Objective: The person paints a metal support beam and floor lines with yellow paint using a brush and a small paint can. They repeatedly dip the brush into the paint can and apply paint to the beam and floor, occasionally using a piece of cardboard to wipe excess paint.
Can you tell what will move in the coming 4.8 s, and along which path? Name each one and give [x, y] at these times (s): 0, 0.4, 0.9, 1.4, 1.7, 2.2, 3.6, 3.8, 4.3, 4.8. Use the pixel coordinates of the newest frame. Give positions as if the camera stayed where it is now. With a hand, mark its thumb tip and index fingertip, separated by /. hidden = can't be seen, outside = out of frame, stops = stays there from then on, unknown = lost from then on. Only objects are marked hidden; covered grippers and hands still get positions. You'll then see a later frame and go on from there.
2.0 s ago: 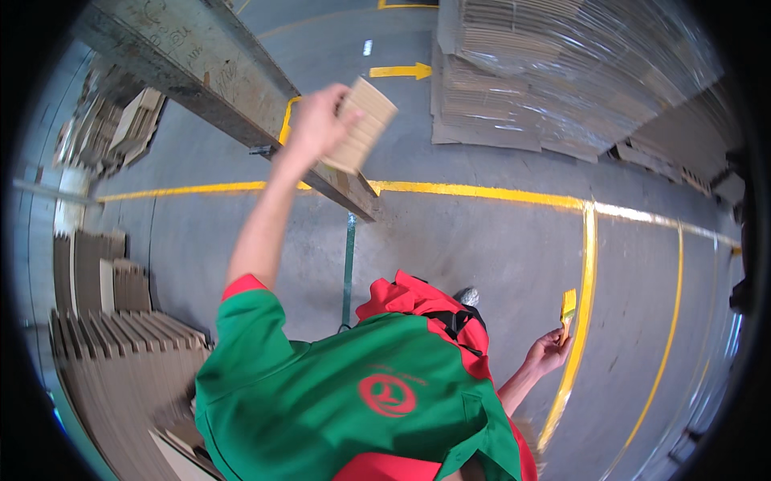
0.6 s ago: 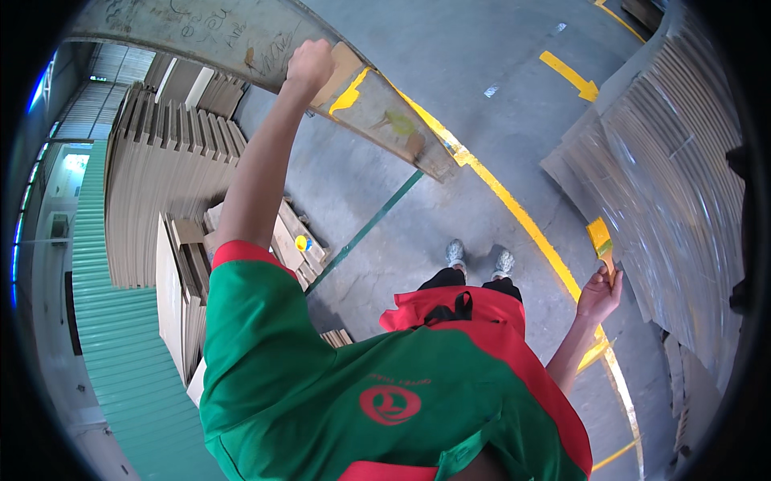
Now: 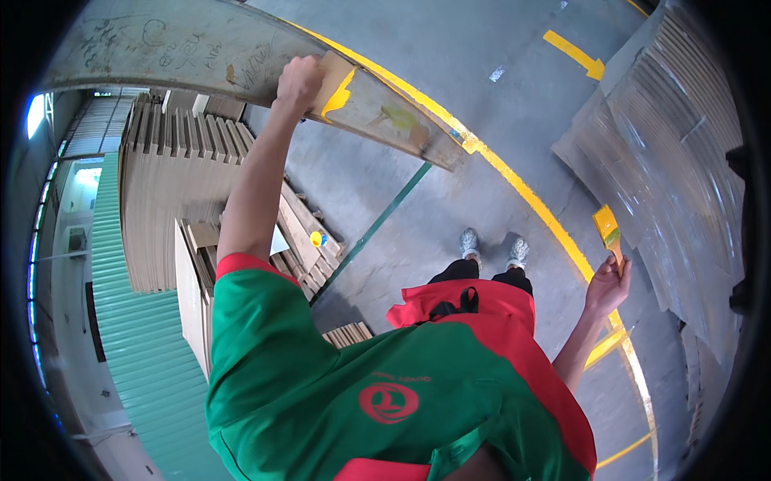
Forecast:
small brown cardboard piece: [331, 79] [326, 83] [322, 83] [320, 87] [319, 88] [311, 91] [284, 94] [282, 96] [293, 100] [300, 103]
paintbrush with orange handle: [612, 238] [601, 233] [601, 242] [603, 251] [603, 255] [583, 251] [501, 266] [501, 266] [495, 251] [492, 239]
left hand: [325, 72]/[317, 67] [322, 72]/[307, 68] [320, 72]/[304, 70] [316, 75]/[302, 70] [316, 76]/[302, 72] [310, 79]/[289, 77] [295, 86]/[271, 74] [284, 86]/[271, 61] [274, 121]/[303, 86] [279, 125]/[310, 91]
right hand: [629, 264]/[623, 256] [619, 258]/[613, 250] [617, 267]/[611, 257] [617, 277]/[612, 267] [617, 282]/[612, 272] [600, 273]/[594, 263] [520, 274]/[513, 267] [521, 275]/[514, 268] [517, 257]/[510, 250] [515, 241]/[508, 238]

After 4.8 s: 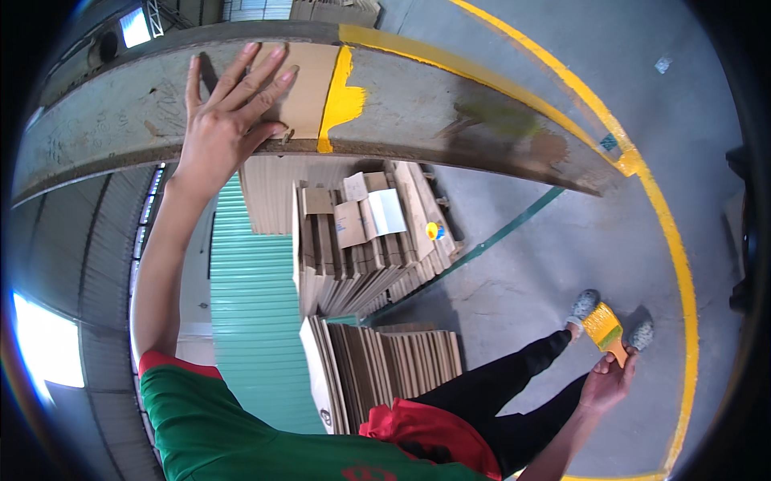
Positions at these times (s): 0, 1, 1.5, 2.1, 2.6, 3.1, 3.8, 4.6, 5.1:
small brown cardboard piece: [295, 91] [312, 84] stops
paintbrush with orange handle: [611, 339] hidden [409, 243] [450, 203] [485, 189] [521, 215] [471, 212] [542, 205] [546, 212]
small blue can of yellow paint: [434, 231] [434, 231] [434, 231] [434, 231] [439, 220] [439, 217] [473, 215] [513, 204] [513, 215]
left hand: [270, 129]/[295, 73] [320, 257]/[327, 241] [433, 336]/[438, 342] [449, 242]/[435, 250] [453, 218]/[434, 229] [452, 219]/[429, 221] [495, 232]/[468, 197] [547, 239]/[519, 181] [546, 241]/[518, 186]

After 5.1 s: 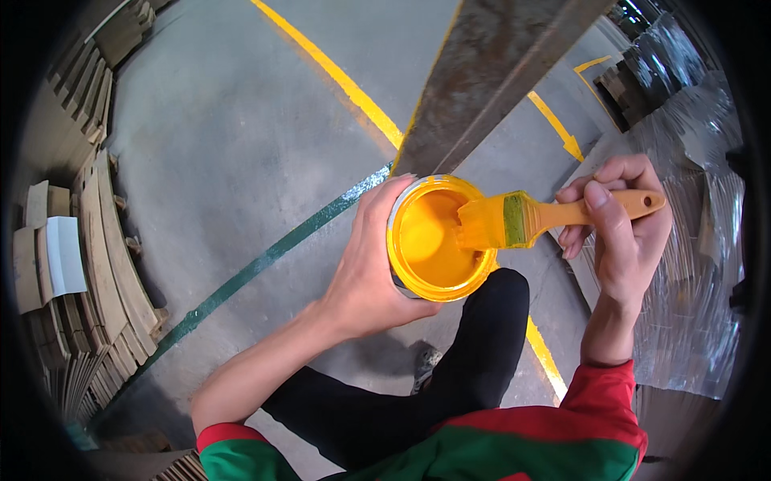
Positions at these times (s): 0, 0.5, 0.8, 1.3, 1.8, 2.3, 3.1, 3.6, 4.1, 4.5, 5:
paintbrush with orange handle: [549, 216] [641, 265] [683, 245] [682, 198] [704, 204] hidden hidden hidden hidden hidden hidden
small blue can of yellow paint: [440, 238] [583, 245] [608, 235] [619, 205] [601, 174] [506, 269] [440, 309] [439, 309] [438, 308] [432, 308] [432, 312]
left hand: [443, 296]/[411, 176] [553, 292]/[525, 175] [578, 282]/[554, 159] [594, 252]/[577, 128] [588, 231]/[539, 100] [511, 309]/[409, 209] [462, 337]/[341, 262] unknown
right hand: [596, 185]/[598, 174] [653, 296]/[658, 296] [694, 264]/[699, 259] [705, 190]/[696, 190] [703, 224]/[712, 209] unknown

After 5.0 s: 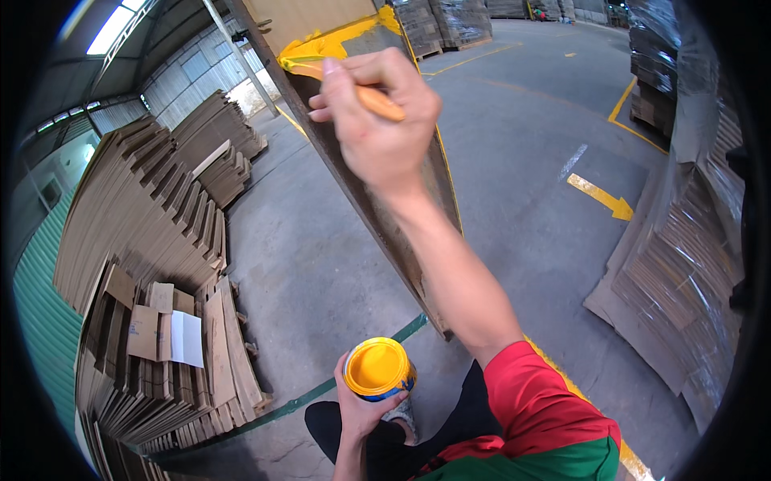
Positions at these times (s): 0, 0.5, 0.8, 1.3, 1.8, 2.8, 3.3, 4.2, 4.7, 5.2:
paintbrush with orange handle: [330, 78] [371, 57] [373, 50] [385, 71] [392, 68] [392, 61] [392, 48] [407, 51] [404, 47] [401, 36]
small blue can of yellow paint: [378, 369] [384, 369] [390, 367] [394, 368] [401, 366] [411, 364] stops
left hand: [408, 394]/[353, 353] [412, 394]/[358, 353] [417, 394]/[366, 351] [420, 394]/[368, 351] [428, 394]/[378, 347] [436, 393]/[389, 345] [435, 393]/[390, 346] unknown
right hand: [325, 67]/[339, 84] [394, 46]/[401, 45] [398, 39]/[403, 41] [377, 75]/[396, 81] [377, 75]/[395, 75] [395, 72]/[400, 64] [400, 55]/[408, 47] [408, 55]/[415, 49] [405, 51]/[414, 45] [406, 39]/[415, 35]

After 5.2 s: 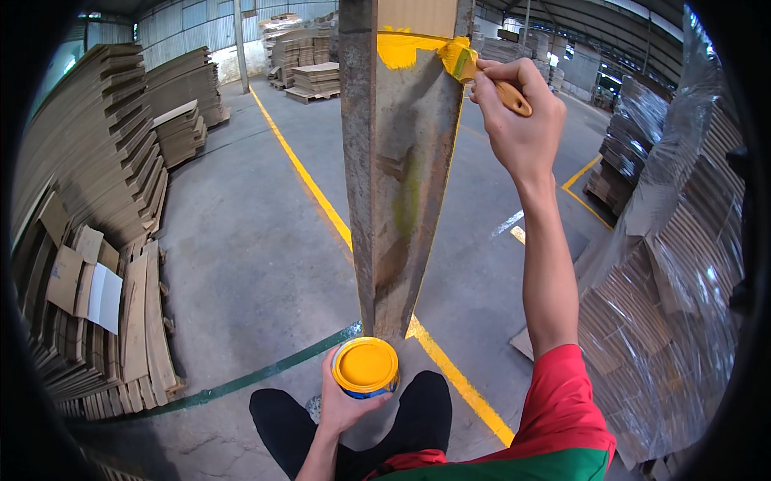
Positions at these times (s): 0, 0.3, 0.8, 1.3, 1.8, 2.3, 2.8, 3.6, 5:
paintbrush with orange handle: [481, 72] [485, 73] [486, 73] [500, 90] [488, 69] [488, 70] [490, 73] [517, 106] [430, 92]
small blue can of yellow paint: [365, 368] [365, 368] [365, 367] [366, 367] [364, 367] [363, 368] [363, 368] [362, 352] [161, 265]
right hand: [483, 77]/[491, 77] [489, 77]/[496, 77] [492, 73]/[498, 75] [506, 88]/[519, 101] [494, 59]/[501, 72] [495, 57]/[503, 73] [495, 60]/[505, 78] [520, 122]/[543, 124] [447, 109]/[462, 99]

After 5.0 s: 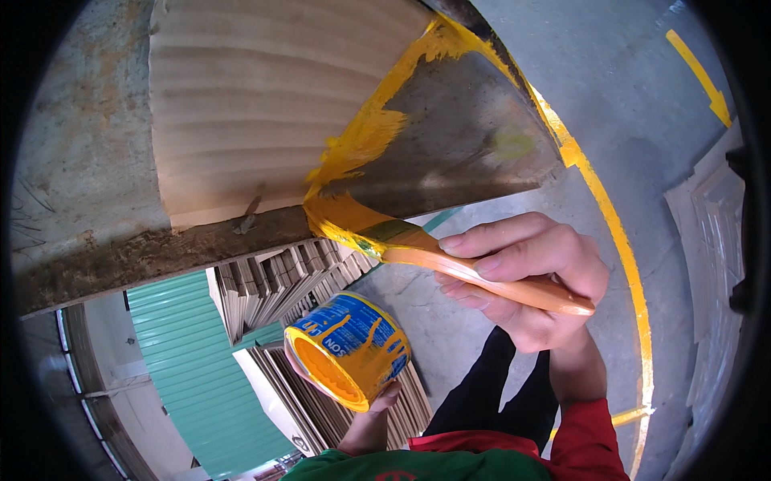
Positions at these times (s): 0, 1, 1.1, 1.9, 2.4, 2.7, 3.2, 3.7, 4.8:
paintbrush with orange handle: [431, 255] [537, 365] [486, 458] [507, 435] [576, 334] [595, 246] [574, 262] [585, 265] [521, 169]
small blue can of yellow paint: [347, 350] [391, 342] [415, 337] [511, 355] [530, 295] [546, 236] [543, 238] [538, 234] [529, 263]
left hand: [423, 397]/[314, 374] [441, 374]/[336, 333] [457, 372]/[358, 319] [533, 382]/[460, 325] [549, 328]/[482, 258] [568, 262]/[509, 212] [562, 259]/[510, 219] [562, 253]/[504, 218] [552, 284]/[500, 247]
right hand: [451, 295]/[476, 265] [569, 427]/[606, 386] outside [520, 451]/[538, 443] [612, 379]/[637, 351] [627, 268]/[633, 245] [580, 267]/[584, 251] [608, 276]/[606, 280] [541, 167]/[522, 183]

